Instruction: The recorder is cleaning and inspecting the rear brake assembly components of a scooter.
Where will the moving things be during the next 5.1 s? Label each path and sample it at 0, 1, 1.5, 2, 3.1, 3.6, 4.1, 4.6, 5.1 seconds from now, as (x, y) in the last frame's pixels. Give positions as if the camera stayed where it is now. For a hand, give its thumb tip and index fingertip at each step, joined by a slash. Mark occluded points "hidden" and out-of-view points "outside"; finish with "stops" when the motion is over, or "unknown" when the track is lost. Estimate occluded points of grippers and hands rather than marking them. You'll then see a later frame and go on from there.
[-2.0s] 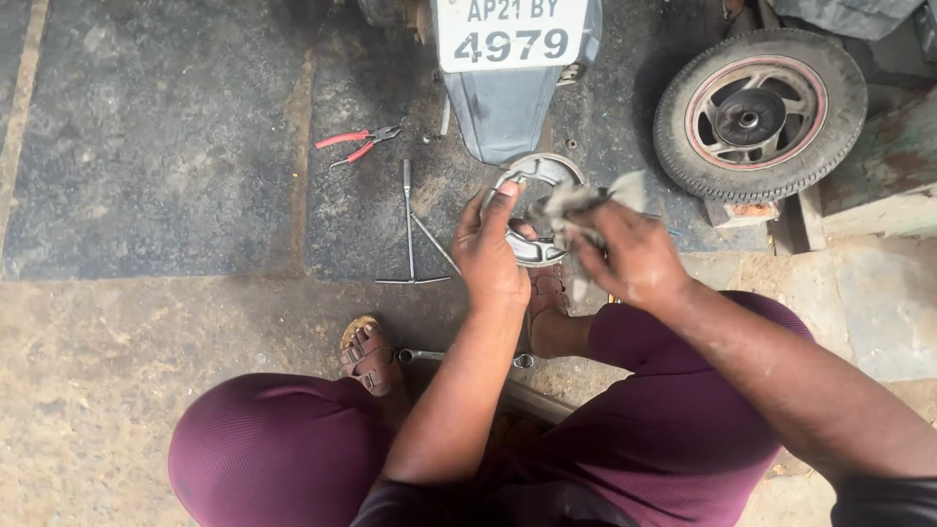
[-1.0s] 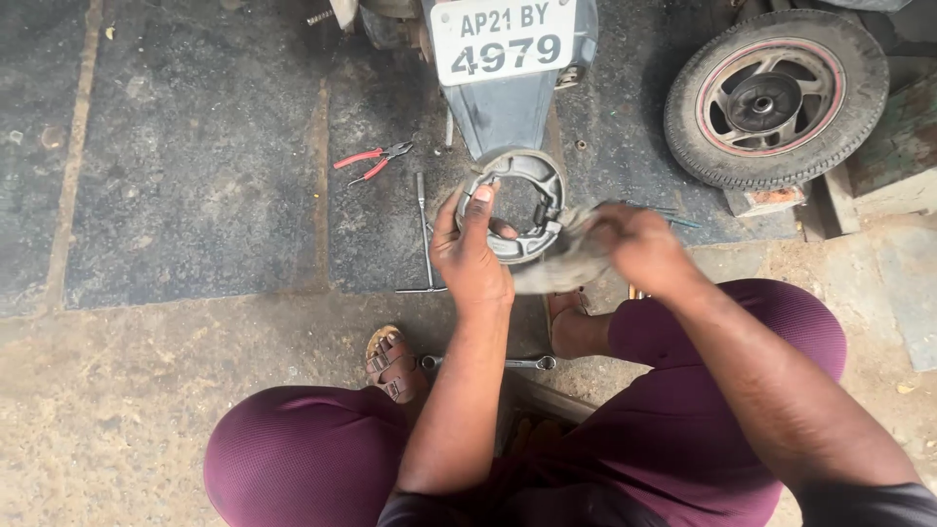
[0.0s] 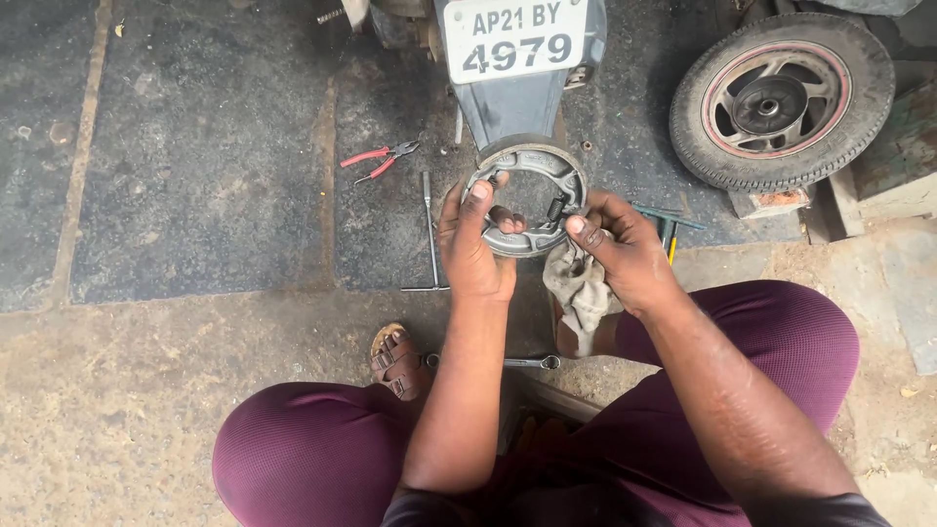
round metal brake shoe assembly: (526, 199) (504, 207) (510, 227) (540, 215) (535, 230) (451, 195) (484, 189) (500, 177) (479, 183)
dirty grey cloth rag: (581, 285) (595, 272) (514, 228) (608, 276) (539, 208) (711, 185) (594, 296) stops
black and yellow hacksaw blade: (625, 257) (625, 257) (625, 257) (625, 257) (625, 257) (625, 257) (640, 203) (620, 211) (603, 210)
left hand: (479, 190)/(478, 175) (422, 208)/(479, 139) (459, 211)/(508, 168) (462, 200)/(534, 165) (504, 216)/(520, 207) (414, 189)/(445, 171) (482, 188)/(481, 166) (498, 188)/(495, 158) (479, 189)/(478, 179)
right hand: (573, 223)/(567, 216) (611, 242)/(606, 223) (518, 228)/(495, 185) (615, 212)/(617, 191) (543, 219)/(522, 182) (693, 207)/(696, 191) (612, 254)/(624, 243) (601, 263)/(612, 260) (606, 268)/(609, 261)

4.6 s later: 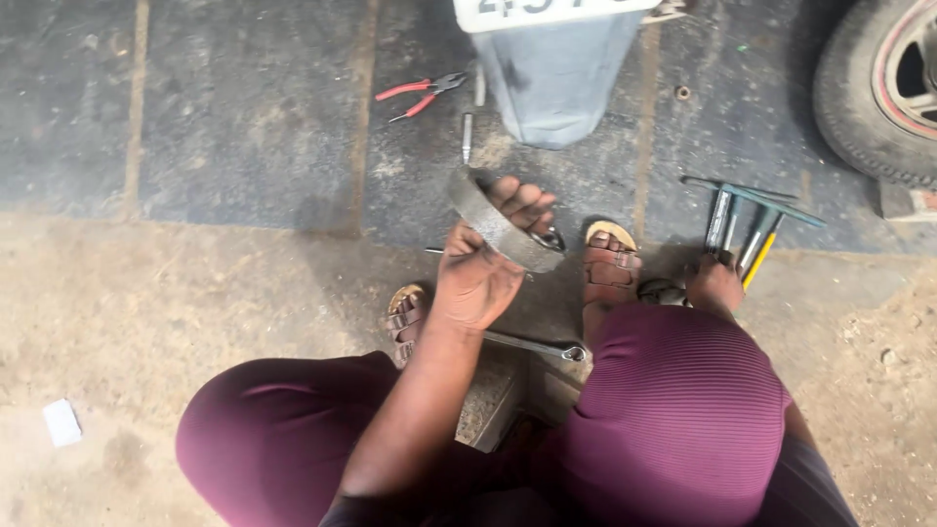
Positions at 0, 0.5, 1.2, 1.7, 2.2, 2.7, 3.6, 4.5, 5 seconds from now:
round metal brake shoe assembly: (505, 222) (483, 214) (425, 281) (408, 308) (448, 302) (483, 332) (461, 335) (489, 337) (504, 331)
black and yellow hacksaw blade: (714, 237) (669, 279) outside outside outside hidden outside outside hidden
left hand: (494, 245)/(506, 187) (481, 223)/(484, 205) (430, 305)/(435, 276) (414, 324)/(415, 291) (441, 313)/(459, 280) (471, 341)/(499, 318) (470, 351)/(487, 320) (492, 362)/(508, 314) (511, 361)/(526, 327)
right hand: (683, 262)/(702, 259) (688, 271)/(695, 262) (500, 406)/(515, 338) (465, 411)/(490, 344) (483, 462)/(502, 399) (500, 450)/(517, 401) (526, 430)/(551, 374) (530, 446)/(549, 388) (516, 480)/(526, 430)

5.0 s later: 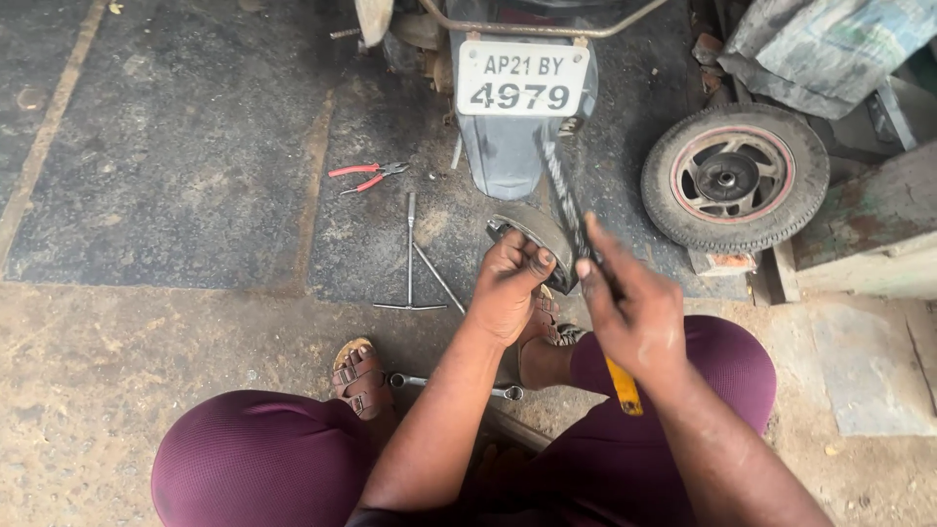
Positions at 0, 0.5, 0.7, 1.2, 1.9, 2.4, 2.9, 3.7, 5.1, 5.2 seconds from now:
black and yellow hacksaw blade: (589, 266) (596, 263) (584, 282) (593, 284) (583, 285) (598, 271) (582, 282) (589, 281) (584, 281) (583, 274)
left hand: (545, 252)/(544, 243) (559, 262)/(559, 243) (559, 264)/(558, 248) (556, 260)/(555, 242) (556, 265)/(552, 247) (559, 266)/(555, 246) (562, 271)/(558, 254) (564, 277)/(555, 265) (559, 287)/(553, 276) (556, 281)/(548, 272)
right hand: (582, 275)/(593, 225) (586, 275)/(598, 223) (582, 278)/(592, 225) (580, 282)/(584, 233) (583, 270)/(589, 221) (589, 275)/(601, 224) (583, 268)/(590, 217) (584, 276)/(589, 225) (582, 264)/(582, 212) (577, 276)/(572, 223)

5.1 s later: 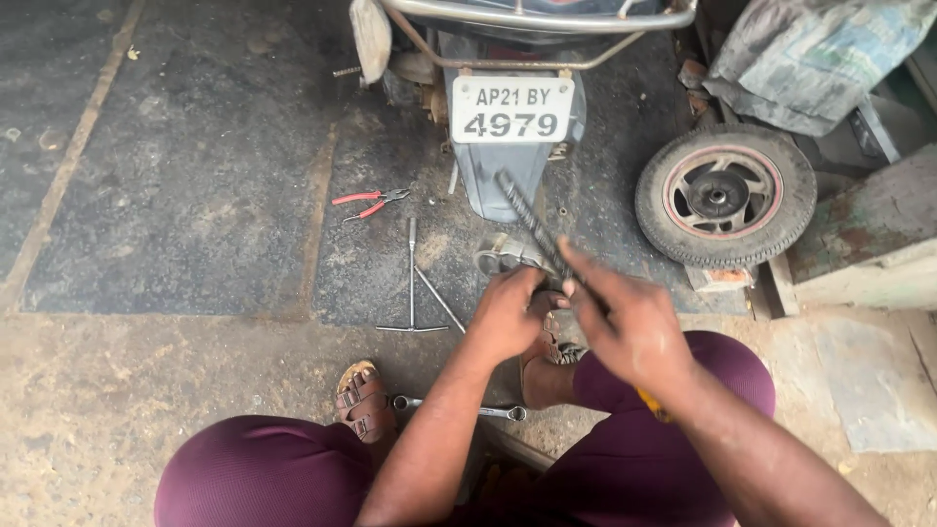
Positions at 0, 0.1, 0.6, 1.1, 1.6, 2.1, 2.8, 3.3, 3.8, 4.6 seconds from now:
round metal brake shoe assembly: (518, 259) (520, 257) (514, 256) (515, 259) (516, 258) (512, 258) (472, 249) (495, 253) (491, 255) (501, 261)
black and yellow hacksaw blade: (580, 293) (579, 286) (577, 288) (581, 284) (575, 287) (572, 286) (588, 296) (623, 285) (565, 309) (564, 302)
left hand: (557, 299)/(551, 289) (554, 294)/(546, 285) (548, 293)/(537, 284) (547, 298)/(542, 286) (552, 302)/(546, 291) (551, 302)/(543, 290) (510, 270)/(506, 261) (508, 269)/(512, 248) (509, 269)/(504, 248) (518, 275)/(515, 252)
right hand: (578, 276)/(576, 225) (573, 287)/(567, 236) (573, 284)/(569, 238) (573, 282)/(576, 233) (572, 274)/(570, 227) (569, 277)/(566, 226) (580, 299)/(579, 252) (602, 284)/(613, 238) (557, 286)/(563, 238) (551, 286)/(554, 237)

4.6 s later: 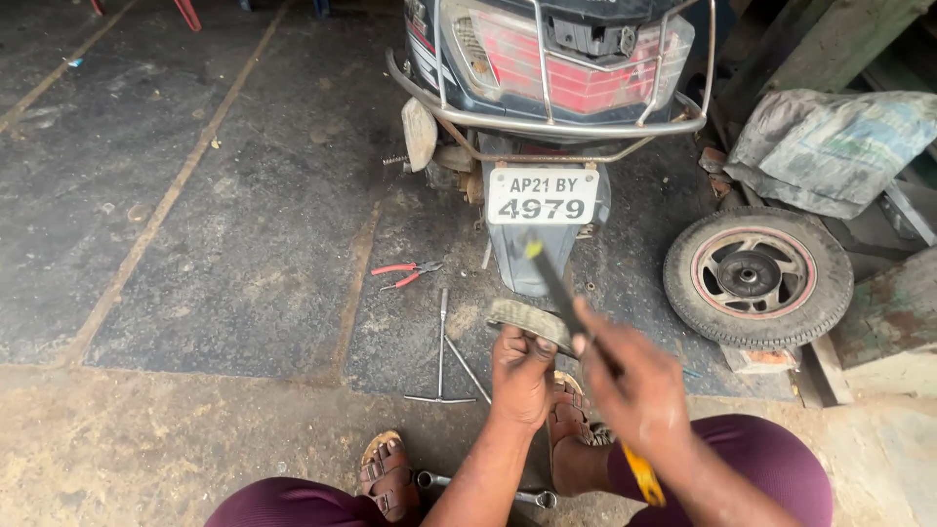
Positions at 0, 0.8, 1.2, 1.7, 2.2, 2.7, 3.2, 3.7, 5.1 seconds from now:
round metal brake shoe assembly: (533, 325) (540, 331) (527, 329) (528, 331) (528, 334) (522, 331) (514, 320) (531, 351) (547, 316)
black and yellow hacksaw blade: (593, 365) (598, 349) (591, 376) (592, 380) (591, 379) (585, 378) (610, 381) (592, 409) (625, 356)
left hand: (549, 339)/(546, 317) (565, 347)/(558, 329) (563, 348)/(558, 336) (570, 354)/(571, 346) (569, 359)/(573, 343) (561, 361)/(557, 357) (552, 345)/(550, 324) (474, 352)/(537, 343) (554, 330)/(550, 318)
right hand: (580, 349)/(581, 304) (589, 350)/(594, 299) (586, 357)/(594, 309) (585, 358)/(587, 310) (582, 362)/(585, 312) (573, 365)/(572, 314) (599, 362)/(603, 315) (615, 369)/(590, 380) (622, 367)/(618, 327)

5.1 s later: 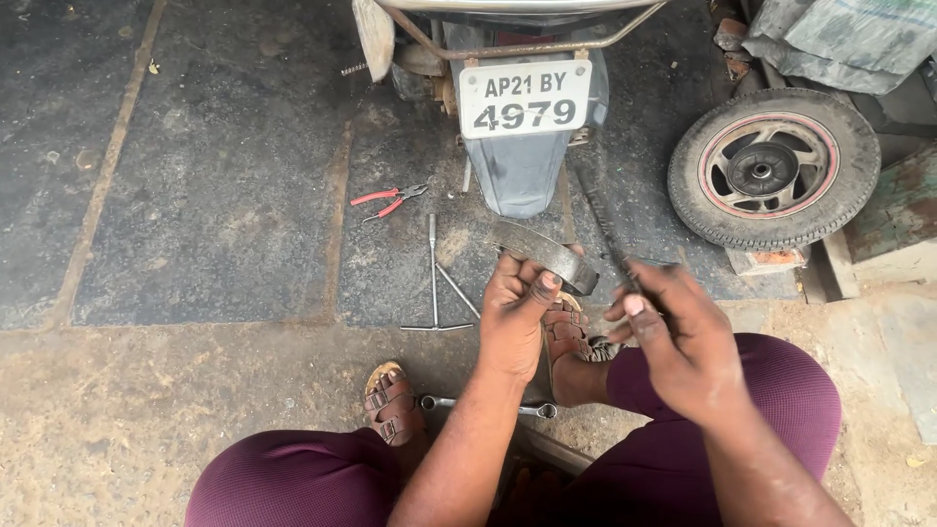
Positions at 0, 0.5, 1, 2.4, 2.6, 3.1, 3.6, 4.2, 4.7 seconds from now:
round metal brake shoe assembly: (545, 256) (532, 252) (507, 266) (505, 253) (501, 253) (504, 253) (515, 258) (499, 262) (516, 260)
black and yellow hacksaw blade: (635, 296) (592, 308) (582, 313) (573, 312) (585, 320) (614, 312) (589, 306) (565, 323) (571, 319)
left hand: (554, 273)/(549, 257) (558, 278)/(542, 262) (554, 280)/(528, 257) (543, 276)/(517, 264) (540, 273)/(515, 252) (528, 271)/(505, 232) (539, 276)/(525, 240) (527, 276)/(512, 247) (544, 279)/(530, 263)
right hand: (632, 309)/(627, 264) (590, 315)/(589, 262) (586, 316)/(588, 264) (576, 318)/(578, 267) (581, 325)/(582, 276) (610, 316)/(612, 270) (583, 296)/(598, 255) (567, 290)/(583, 255) (573, 292)/(589, 251)

